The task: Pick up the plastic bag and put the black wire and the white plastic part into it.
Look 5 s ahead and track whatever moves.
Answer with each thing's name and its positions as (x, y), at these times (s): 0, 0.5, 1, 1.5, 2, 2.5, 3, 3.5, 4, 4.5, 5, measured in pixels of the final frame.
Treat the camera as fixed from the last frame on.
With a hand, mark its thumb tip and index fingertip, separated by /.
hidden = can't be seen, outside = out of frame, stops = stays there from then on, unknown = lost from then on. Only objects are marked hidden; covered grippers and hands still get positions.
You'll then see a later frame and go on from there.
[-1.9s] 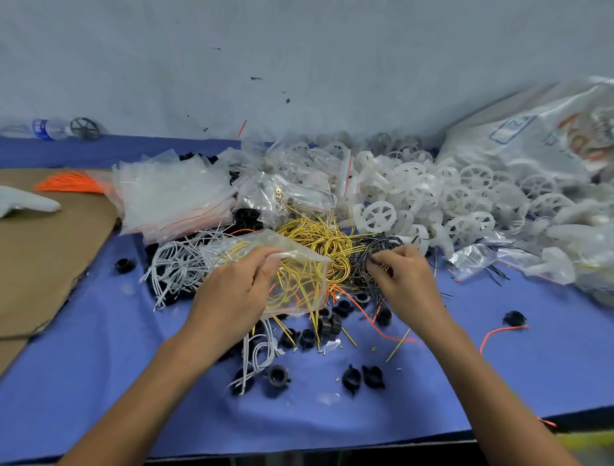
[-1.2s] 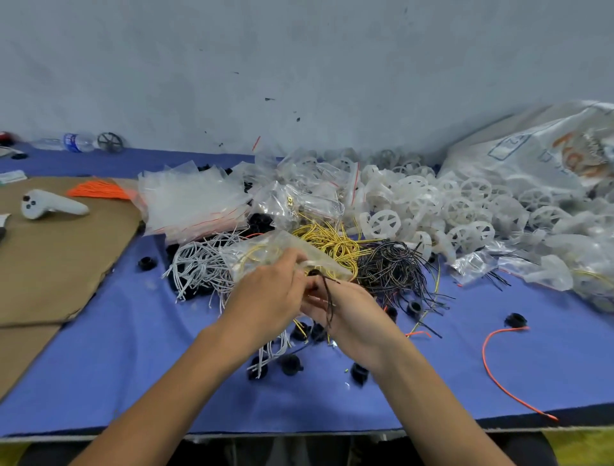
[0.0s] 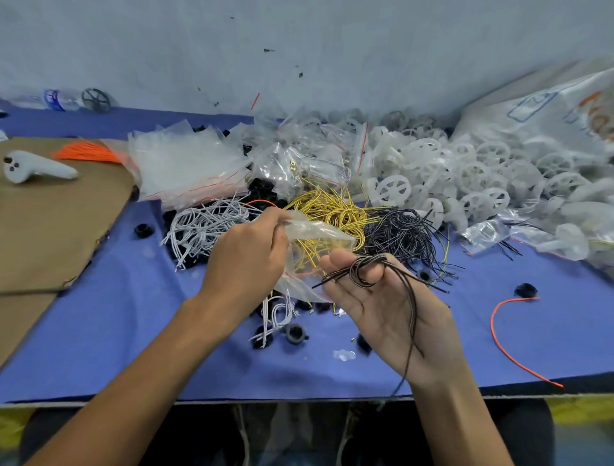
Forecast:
clear zip bag with red seal: (305, 248) (311, 249) (281, 234) (275, 225) (286, 245) (292, 256) (292, 256) (292, 256) (293, 248) (296, 262) (297, 264)
black wire bundle: (374, 271) (377, 273) (321, 269) hidden hidden hidden hidden hidden hidden hidden hidden
white wire bundle: hidden hidden hidden hidden hidden (181, 217) (174, 158) (389, 319) (318, 275) (274, 248) (279, 254)
black plastic cap: hidden hidden hidden hidden hidden (224, 297) (224, 297) (224, 297) (224, 297) (220, 302) (217, 308)
left hand: (282, 226)/(293, 218) (287, 230)/(299, 218) (299, 241)/(306, 231) (315, 263)/(332, 244) (287, 244)/(297, 240) (170, 217)/(172, 225) (167, 160)/(177, 173) (368, 322)/(356, 302) (331, 284)/(333, 277) (240, 286)/(246, 276) (226, 315)/(219, 305)
right hand: (369, 257)/(354, 269) (361, 254)/(350, 265) (316, 268)/(309, 271) unknown

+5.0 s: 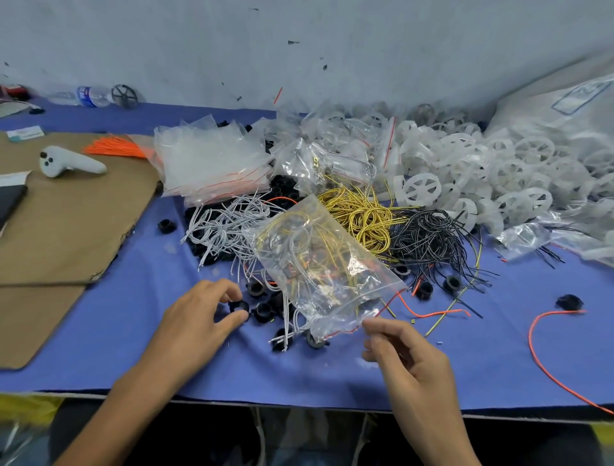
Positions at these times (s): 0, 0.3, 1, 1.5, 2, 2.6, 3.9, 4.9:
clear zip bag with red seal: (319, 267) (319, 267) (319, 251) (325, 254) (327, 255) (330, 250) (316, 220) (331, 232)
black plastic cap: (237, 308) (249, 304) hidden hidden hidden hidden hidden hidden
white plastic spoked wheel: (463, 213) (463, 213) (463, 213) (463, 213) (505, 209) (371, 293) (287, 218) (306, 231)
white plastic spoked wheel: (421, 189) (421, 189) (421, 189) (421, 189) (421, 189) (421, 189) (421, 189) (481, 172)
left hand: (246, 316)/(240, 306) (267, 311)/(262, 303) (339, 305)/(341, 287) (342, 312)/(350, 292) (342, 309)/(347, 290) (352, 296)/(354, 281) (322, 251)/(333, 225) (340, 272)/(340, 245)
right hand: (374, 340)/(363, 329) (340, 354)/(331, 344) (331, 299)/(320, 299) (475, 211)/(473, 205) (504, 188)/(511, 191) (393, 295)/(381, 299) (316, 252)/(311, 260) (470, 171)/(473, 158)

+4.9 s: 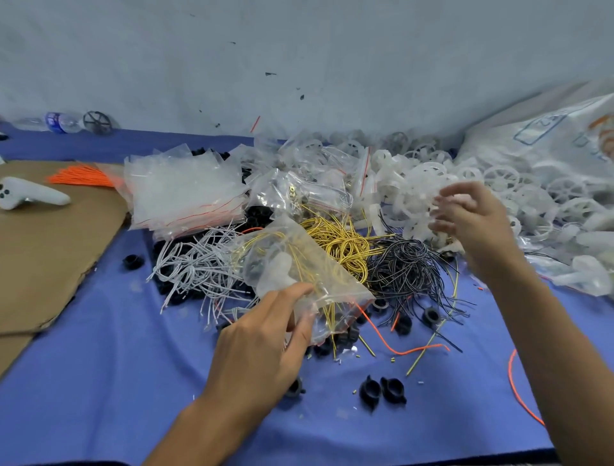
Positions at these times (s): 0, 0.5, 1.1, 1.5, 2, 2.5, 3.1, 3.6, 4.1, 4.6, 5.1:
clear zip bag with red seal: (302, 274) (294, 270) (291, 269) (288, 273) (291, 278) (285, 282) (286, 284) (274, 276) (287, 294) (301, 237) (322, 284)
white plastic spoked wheel: (275, 274) (273, 281) (247, 275) (251, 277) (252, 269) (240, 269) (248, 289) (241, 290) (248, 287) (264, 321) (291, 378)
white plastic spoked wheel: (451, 207) (342, 324) (288, 255) (288, 260) (289, 257) (282, 259) (293, 265) (287, 268) (291, 273) (312, 298) (340, 330)
small clear parts packet: hidden hidden hidden (358, 177) (358, 177) (335, 167) (418, 306) (294, 296) hidden hidden hidden
left hand: (313, 317)/(313, 286) (321, 311)/(321, 289) (311, 314)/(321, 293) (307, 311)/(313, 292) (311, 317)/(316, 299) (305, 322)/(312, 304) (309, 303)/(316, 288) (319, 324)/(324, 302) (315, 389)/(307, 339) (265, 236)/(253, 238) (249, 193)/(255, 176)
right hand: (441, 204)/(443, 192) (356, 336)/(350, 312) (337, 352)/(338, 347) (308, 336)/(303, 343) (346, 211)/(336, 205) (343, 173)/(344, 145) (463, 298)/(442, 294) (300, 292)/(284, 285) (338, 321)/(339, 330) (356, 208)/(352, 212) (398, 176)/(390, 185)

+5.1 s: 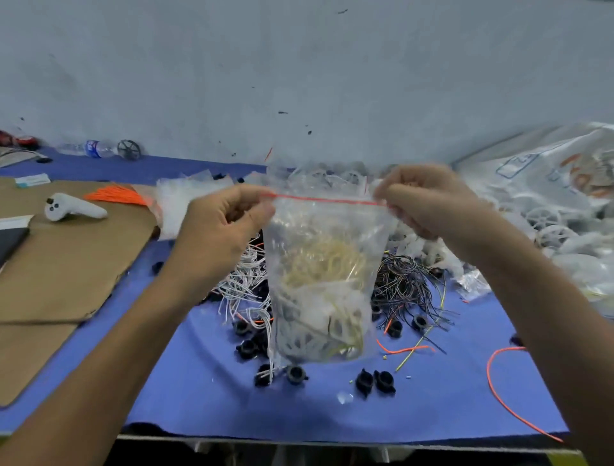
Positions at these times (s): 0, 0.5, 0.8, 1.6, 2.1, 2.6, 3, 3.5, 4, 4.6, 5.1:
clear zip bag with red seal: (324, 277) (327, 293) (327, 295) (325, 296) (322, 296) (320, 295) (322, 295) (323, 295) (322, 295) (326, 292) (327, 296)
left hand: (273, 207)/(278, 195) (280, 235)/(279, 237) (279, 238)/(282, 239) (288, 241)/(287, 240) (303, 243)/(302, 238) (306, 238)/(302, 236) (318, 236)/(316, 235) (329, 235)/(326, 234) (350, 234)/(347, 230) (272, 240)/(271, 238) (319, 243)/(317, 243)
right hand: (381, 198)/(377, 205) (330, 198)/(334, 194) (285, 238)/(289, 234) (305, 241)/(313, 241) (307, 241)/(316, 241) (324, 236)/(332, 236) (335, 239)/(340, 237) (358, 240)/(364, 236) (365, 236)/(375, 239) (384, 237)/(391, 241) (381, 243)/(385, 246)

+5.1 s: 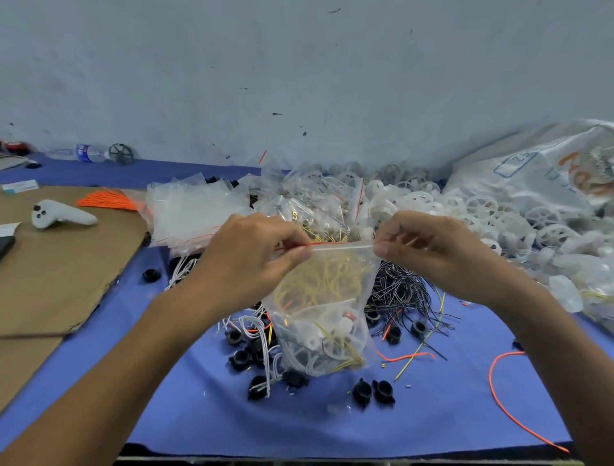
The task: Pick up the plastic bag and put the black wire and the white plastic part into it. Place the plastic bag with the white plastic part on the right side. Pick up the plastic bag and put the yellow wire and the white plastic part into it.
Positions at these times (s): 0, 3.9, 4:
clear zip bag with red seal: hidden (232, 259) (238, 275)
left hand: (312, 250)/(310, 249) (245, 277)/(245, 286) (256, 289)/(251, 310)
right hand: (377, 249)/(381, 252) (410, 360)/(409, 357) (397, 356)/(394, 352)

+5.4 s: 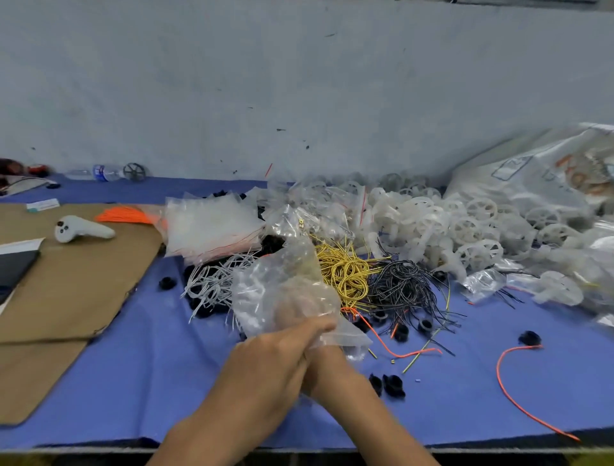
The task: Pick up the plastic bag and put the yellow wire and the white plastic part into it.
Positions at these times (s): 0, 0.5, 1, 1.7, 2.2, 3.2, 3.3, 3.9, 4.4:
clear zip bag with red seal: (288, 293) (291, 317) (287, 287) (284, 293) (285, 291) (302, 282) (301, 293) (308, 295) (301, 291)
black wire bundle: hidden hidden hidden (404, 268) (418, 250) hidden hidden hidden hidden
yellow wire bundle: hidden hidden hidden hidden hidden hidden hidden (378, 232) (329, 327)
left hand: (312, 338)/(342, 308) (320, 385)/(347, 345) (287, 337)/(311, 303) (294, 300)/(304, 273) (305, 291)/(307, 278) (292, 289)/(299, 272) (288, 283)/(295, 274) (298, 286)/(303, 272) (311, 300)/(317, 280)

